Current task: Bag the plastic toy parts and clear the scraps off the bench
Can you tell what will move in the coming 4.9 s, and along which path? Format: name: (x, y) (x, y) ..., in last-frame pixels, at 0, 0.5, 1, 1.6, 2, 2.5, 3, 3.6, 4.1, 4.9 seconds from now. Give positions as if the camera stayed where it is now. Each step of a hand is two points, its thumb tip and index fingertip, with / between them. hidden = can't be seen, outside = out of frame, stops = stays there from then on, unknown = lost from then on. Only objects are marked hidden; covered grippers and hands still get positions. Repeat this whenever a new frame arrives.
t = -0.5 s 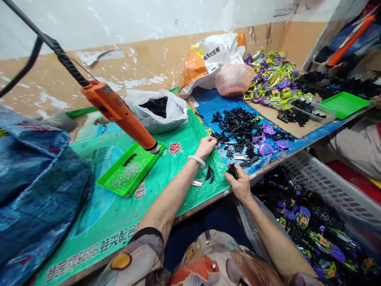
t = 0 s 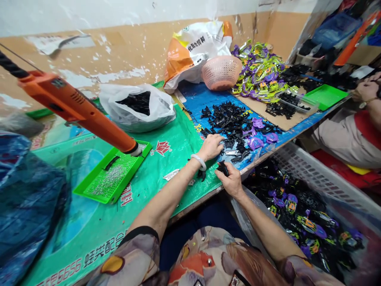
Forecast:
small bunch of black plastic parts: (223, 168) (230, 106) hidden hidden hidden hidden hidden hidden hidden hidden
handful of black and silver plastic pieces: (234, 151) (234, 151) (237, 151) (237, 155) (238, 155) (231, 160) stops
left hand: (222, 144)/(226, 141) (220, 157)/(223, 157) (227, 150)/(230, 148) (232, 154)/(233, 150) (229, 159)/(230, 155) (215, 152)/(220, 148) (217, 157)/(222, 157) (221, 157)/(225, 156) (219, 156)/(223, 154) (222, 157)/(221, 155)
right hand: (216, 172)/(217, 167) (226, 111)/(228, 107) (246, 146)/(244, 141) (247, 154)/(243, 152) (249, 154)/(246, 153) (248, 151)/(242, 148) (242, 157)/(236, 155) (240, 139)/(237, 134) (237, 128)/(233, 125) (225, 139)/(223, 139)

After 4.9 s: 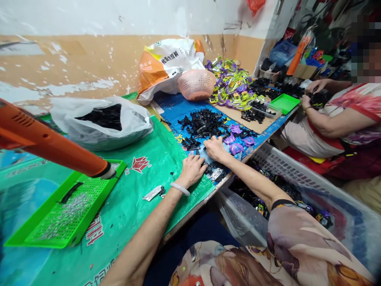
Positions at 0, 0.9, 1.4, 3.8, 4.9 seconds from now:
red plastic bag: hidden hidden hidden (249, 215) (163, 192)
left hand: (207, 165)/(206, 163) (201, 168)/(201, 166) (199, 167)/(201, 165) (213, 219)/(217, 214) (155, 224)/(150, 206)
right hand: (209, 147)/(206, 148) (114, 108)/(123, 110) (179, 159)/(180, 155) (282, 190)/(275, 196) (153, 242)/(139, 195)

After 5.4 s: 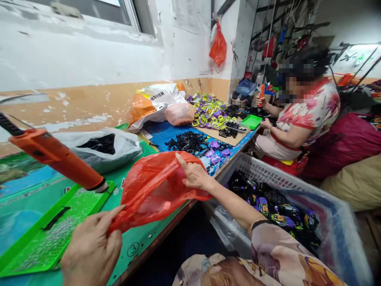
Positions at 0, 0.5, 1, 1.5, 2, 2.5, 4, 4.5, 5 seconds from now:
red plastic bag: (158, 188) (151, 190) (156, 191) (155, 183) (157, 174) (156, 171) (142, 173) (143, 170) hidden
heap of small black plastic parts: (189, 142) (189, 142) (189, 142) (189, 142) (188, 143) (187, 143) hidden (145, 163) hidden
left hand: (114, 224)/(124, 212) (159, 214)/(162, 204) (141, 180)/(130, 169) (144, 185)/(135, 175) (148, 174)/(137, 165) (150, 174)/(138, 167) (144, 178)/(120, 165) (142, 178)/(119, 169) unknown
right hand: (185, 179)/(177, 156) (157, 179)/(141, 158) (158, 202)/(150, 173) (174, 170)/(168, 165) (185, 156)/(181, 142) (185, 152)/(182, 145) unknown

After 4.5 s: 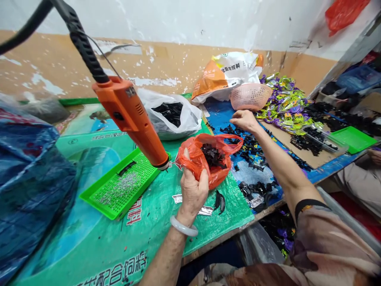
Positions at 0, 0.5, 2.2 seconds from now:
heap of small black plastic parts: (213, 156) hidden (205, 161)
right hand: (228, 124)/(229, 121) (229, 128)/(234, 126) (195, 151)/(195, 150)

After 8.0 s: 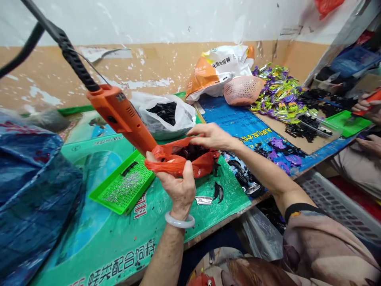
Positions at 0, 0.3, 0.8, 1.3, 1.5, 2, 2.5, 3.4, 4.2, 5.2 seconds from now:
red plastic bag: (183, 160) (180, 159) (183, 159) (185, 162) (186, 162) (184, 164) (183, 163) (186, 161) (188, 160) (191, 160)
handful of black plastic scraps: (233, 157) (233, 157) (238, 149) (237, 154) (237, 154) (237, 154) (237, 154) (238, 142) (232, 148) (214, 150)
left hand: (189, 163)/(146, 150) (172, 161)/(128, 148) (170, 160)/(126, 149) (177, 155)/(130, 146) (180, 155)/(132, 146) (178, 153)/(125, 143) (171, 160)/(122, 148) (180, 160)/(142, 144) (183, 160)/(147, 145) (196, 164)/(163, 141)
right hand: (192, 141)/(188, 139) (228, 147)/(223, 139) (235, 142)/(234, 142) (213, 187)/(216, 182) (217, 180)/(213, 178) (236, 191)/(231, 191) (239, 179)/(233, 176) (237, 147)/(236, 133) (230, 153)/(224, 140) unknown

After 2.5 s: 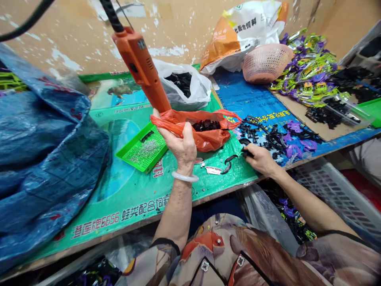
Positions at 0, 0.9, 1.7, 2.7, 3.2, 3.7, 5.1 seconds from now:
red plastic bag: (198, 130) (201, 128) (202, 128) (206, 127) (202, 125) (207, 124) (203, 127)
heap of small black plastic parts: (206, 126) (209, 125) (208, 124) (209, 125) (210, 120) (213, 119) (199, 123)
handful of black plastic scraps: (250, 130) (251, 121) (243, 126) (228, 122) (210, 118) (215, 118) hidden
handful of black and silver plastic pieces: (273, 145) (273, 145) (273, 145) (273, 145) (273, 145) (273, 145) (196, 117)
left hand: (187, 126)/(144, 107) (195, 126)/(161, 105) (198, 127)/(165, 107) (211, 132)/(180, 104) (208, 129)/(176, 102) (213, 129)/(183, 101) (204, 129)/(172, 105)
right hand: (248, 155)/(242, 152) (249, 126)/(250, 112) (241, 132)/(236, 118) unknown

